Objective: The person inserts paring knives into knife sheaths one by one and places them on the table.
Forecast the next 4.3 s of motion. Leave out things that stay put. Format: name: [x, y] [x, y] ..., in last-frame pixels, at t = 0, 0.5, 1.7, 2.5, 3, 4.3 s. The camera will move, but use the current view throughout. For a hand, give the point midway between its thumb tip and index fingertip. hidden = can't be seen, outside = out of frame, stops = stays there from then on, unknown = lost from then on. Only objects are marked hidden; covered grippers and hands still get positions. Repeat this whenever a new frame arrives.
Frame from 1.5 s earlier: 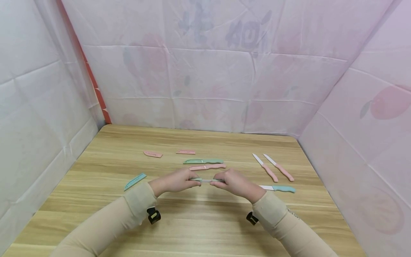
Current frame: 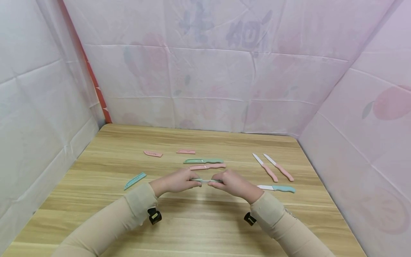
left hand: [205, 188] [207, 188] [208, 189] [209, 190] [210, 190] [204, 178]
right hand: [217, 188] [216, 188] [214, 189] [213, 189] [213, 190] [220, 179]

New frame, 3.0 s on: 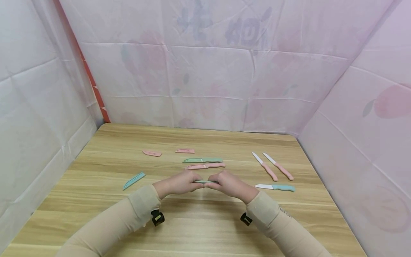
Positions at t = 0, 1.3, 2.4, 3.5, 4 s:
blue knife sheath: [134, 180] [134, 180] [134, 180] [143, 176] hidden
left hand: [209, 189] [204, 177] [199, 176] [148, 184] unknown
right hand: [213, 190] [220, 179] [222, 176] [222, 175] unknown

